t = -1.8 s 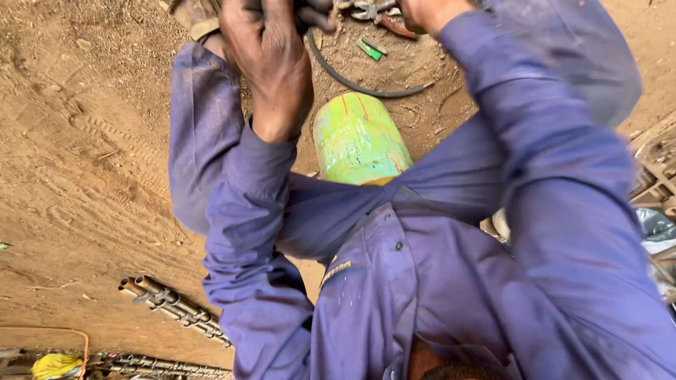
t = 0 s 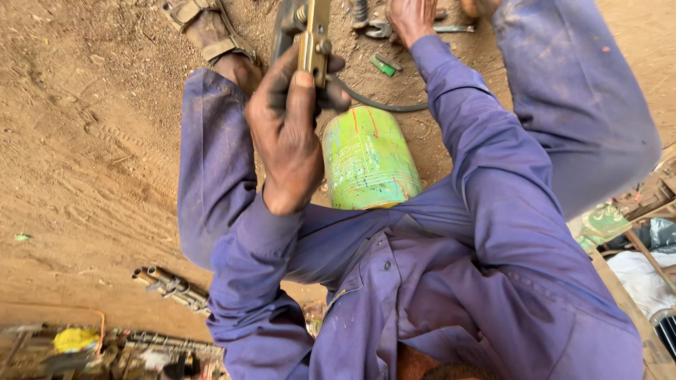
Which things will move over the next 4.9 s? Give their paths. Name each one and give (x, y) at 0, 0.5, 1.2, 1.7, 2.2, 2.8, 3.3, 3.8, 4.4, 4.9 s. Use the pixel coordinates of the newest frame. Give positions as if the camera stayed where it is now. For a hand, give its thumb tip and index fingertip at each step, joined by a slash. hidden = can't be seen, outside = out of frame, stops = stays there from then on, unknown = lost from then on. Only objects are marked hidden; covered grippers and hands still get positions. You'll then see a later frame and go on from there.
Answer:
brass electrode holder with black lever and red jaw: (308, 34) (335, 127) (379, 104) (398, 33) (397, 28) (375, 26) (378, 33) (380, 39) (387, 62) (451, 102)
left hand: (304, 73)/(319, 45) (331, 150)/(345, 108) (380, 132)/(387, 87) (378, 101)/(384, 64) (372, 98)/(384, 63) (365, 87)/(373, 58) (373, 92)/(379, 64) (377, 101)/(380, 68) (391, 120)/(389, 82) (433, 150)/(423, 123)

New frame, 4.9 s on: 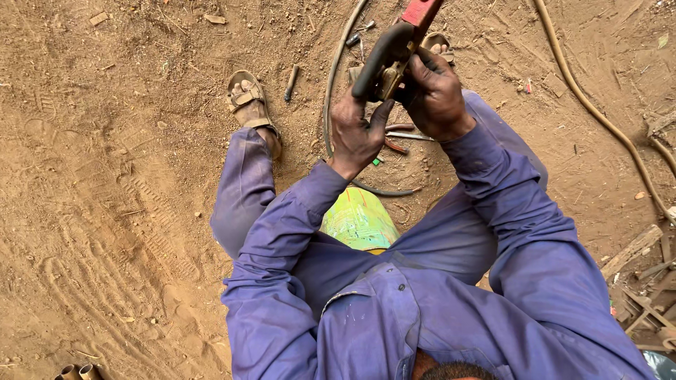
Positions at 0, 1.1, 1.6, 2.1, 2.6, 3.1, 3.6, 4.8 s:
brass electrode holder with black lever and red jaw: (399, 47) (399, 122) (430, 105) (462, 87) (495, 69) (449, 61) (442, 55) (429, 63)
long welding cable with stripped copper end: (327, 106) (327, 106) (327, 106) (327, 106) (334, 103) (316, 105) (316, 109) (363, 87)
left hand: (393, 99)/(382, 71) (397, 126)/(396, 114) unknown

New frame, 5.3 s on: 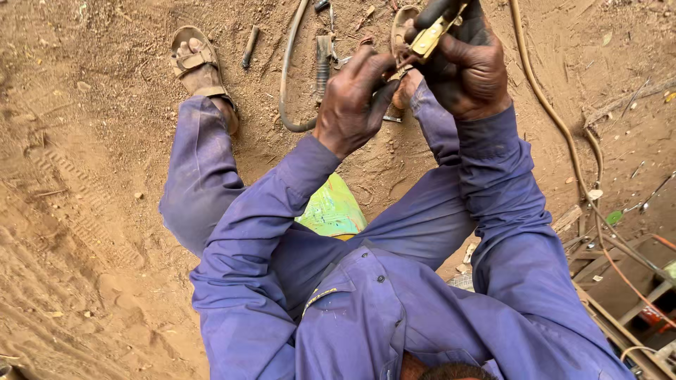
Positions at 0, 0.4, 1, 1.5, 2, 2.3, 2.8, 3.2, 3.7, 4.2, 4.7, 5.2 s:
brass electrode holder with black lever and red jaw: (436, 25) (402, 40) (411, 48) (410, 52) (408, 51) (400, 49) (404, 50) (396, 49) (394, 51) (399, 59) stops
long welding cable with stripped copper end: (285, 74) (279, 82) (275, 90) (274, 92) (272, 91) (272, 90) (274, 89) (276, 87) (277, 90) stops
left hand: (392, 81)/(391, 59) (382, 69)/(370, 45) (387, 87)/(383, 69) (388, 89)/(385, 77) (386, 85)/(385, 77) (379, 81)/(376, 70) (383, 82)/(380, 66) (378, 82)/(378, 69) (379, 89)/(378, 66) (374, 94)/(386, 68) (372, 87)/(379, 70) (377, 88)/(379, 77)
right hand: (447, 32)/outside (418, 38)/(399, 34) (425, 44)/(411, 33) (423, 46)/(414, 27) (419, 49)/(413, 26) (409, 56)/(406, 28) (416, 57)/(411, 25) (407, 59)/(398, 30) (401, 56)/(399, 30) (414, 50)/(399, 47) (403, 67)/(409, 42) (389, 76)/(412, 40)

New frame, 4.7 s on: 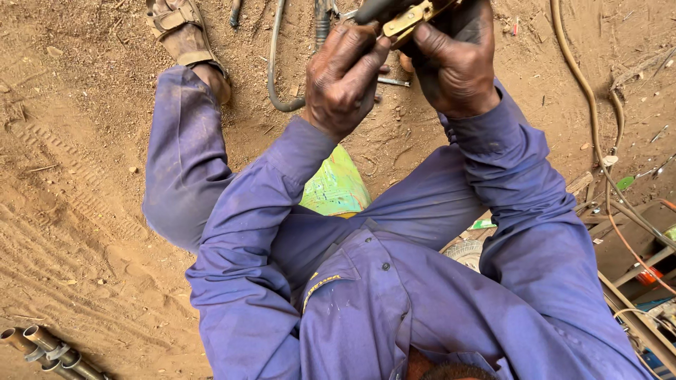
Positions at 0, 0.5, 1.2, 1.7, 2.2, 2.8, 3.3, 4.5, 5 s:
brass electrode holder with black lever and red jaw: (410, 15) (410, 19) (406, 26) (405, 32) (406, 37) (411, 32) (430, 32) (415, 36) (409, 32)
long welding cable with stripped copper end: (271, 61) (270, 64) (273, 70) (282, 70) (280, 69) (273, 72) (282, 67) (270, 65) (274, 63)
left hand: (380, 53)/(388, 33) (385, 55)/(388, 41) (388, 46)/(371, 33) (375, 60)/(373, 51) (375, 62)/(369, 52) (386, 51)/(355, 35) (398, 65)/(377, 62) (398, 59)/(391, 28) (405, 69)/(400, 37)
right hand: (418, 29)/outside (400, 38)/outside (410, 41)/(415, 2) (410, 43)/(419, 11) (409, 49)/(417, 6) (405, 50)/(409, 15) (435, 39)/(431, 19) (442, 35)/(446, 15) (425, 64)/(446, 17)

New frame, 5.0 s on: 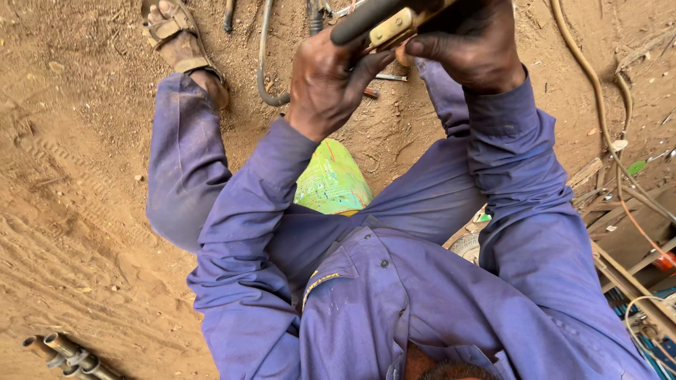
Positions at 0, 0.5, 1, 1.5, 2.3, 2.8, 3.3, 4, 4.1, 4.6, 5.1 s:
brass electrode holder with black lever and red jaw: (396, 19) (440, 26) (451, 17) (445, 20) (465, 34) (465, 16) (457, 35) (407, 39) (395, 43) (368, 52) (355, 52)
long welding cable with stripped copper end: (261, 58) (270, 56) (268, 61) (250, 63) (246, 60) (251, 54) (258, 52) (279, 48) (281, 47) (298, 36) (300, 24)
left hand: (394, 57)/(387, 24) (393, 78)/(398, 44) (379, 72)/(377, 50) (387, 69)/(369, 30) (386, 62)/(374, 40) (391, 72)/(377, 61) (384, 73)/(367, 63) (380, 58)/(391, 55) (378, 58)/(388, 48) (371, 69)/(379, 40) (364, 76)/(364, 30)
right hand: (415, 50)/(434, 1) (415, 55)/(431, 20) (429, 63)/outside (419, 58)/(435, 10) (414, 69)/(440, 35) (419, 66)/(441, 21) (412, 72)/(425, 29) (391, 76)/(393, 33) (386, 73)/(395, 27) (396, 83)/(400, 18) (392, 49)/(380, 34)

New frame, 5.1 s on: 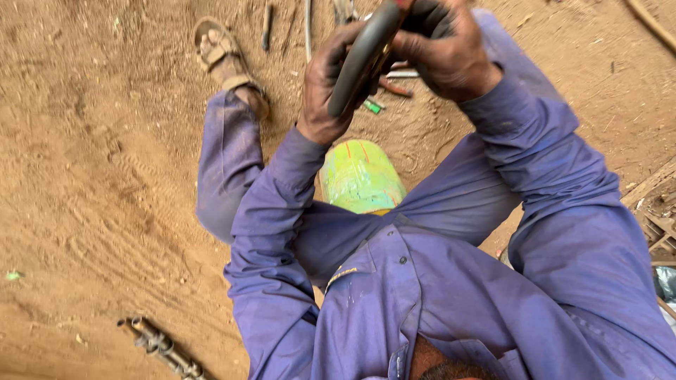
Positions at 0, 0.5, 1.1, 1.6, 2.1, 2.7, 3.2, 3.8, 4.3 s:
brass electrode holder with black lever and red jaw: (370, 51) (360, 60) (370, 45) (386, 42) (396, 40) (367, 99) stops
long welding cable with stripped copper end: (307, 32) (310, 41) (310, 41) (305, 50) (283, 37) outside outside (288, 19) outside
black ribbed handle sleeve: (340, 11) (340, 11) (340, 11) (340, 11) (340, 11) (341, 4) outside (342, 103) (312, 110)
left hand: (371, 72)/(369, 28) (364, 71)/(364, 36) (373, 64)/(374, 32) (375, 63)/(375, 50) (280, 55)/(279, 37) (305, 56)/(303, 41) (304, 49)/(304, 14) (342, 50)/(342, 6) (343, 73)/(327, 20)
right hand: (399, 42)/(387, 30) (399, 47)/(387, 47) (407, 29)/(393, 23) unknown

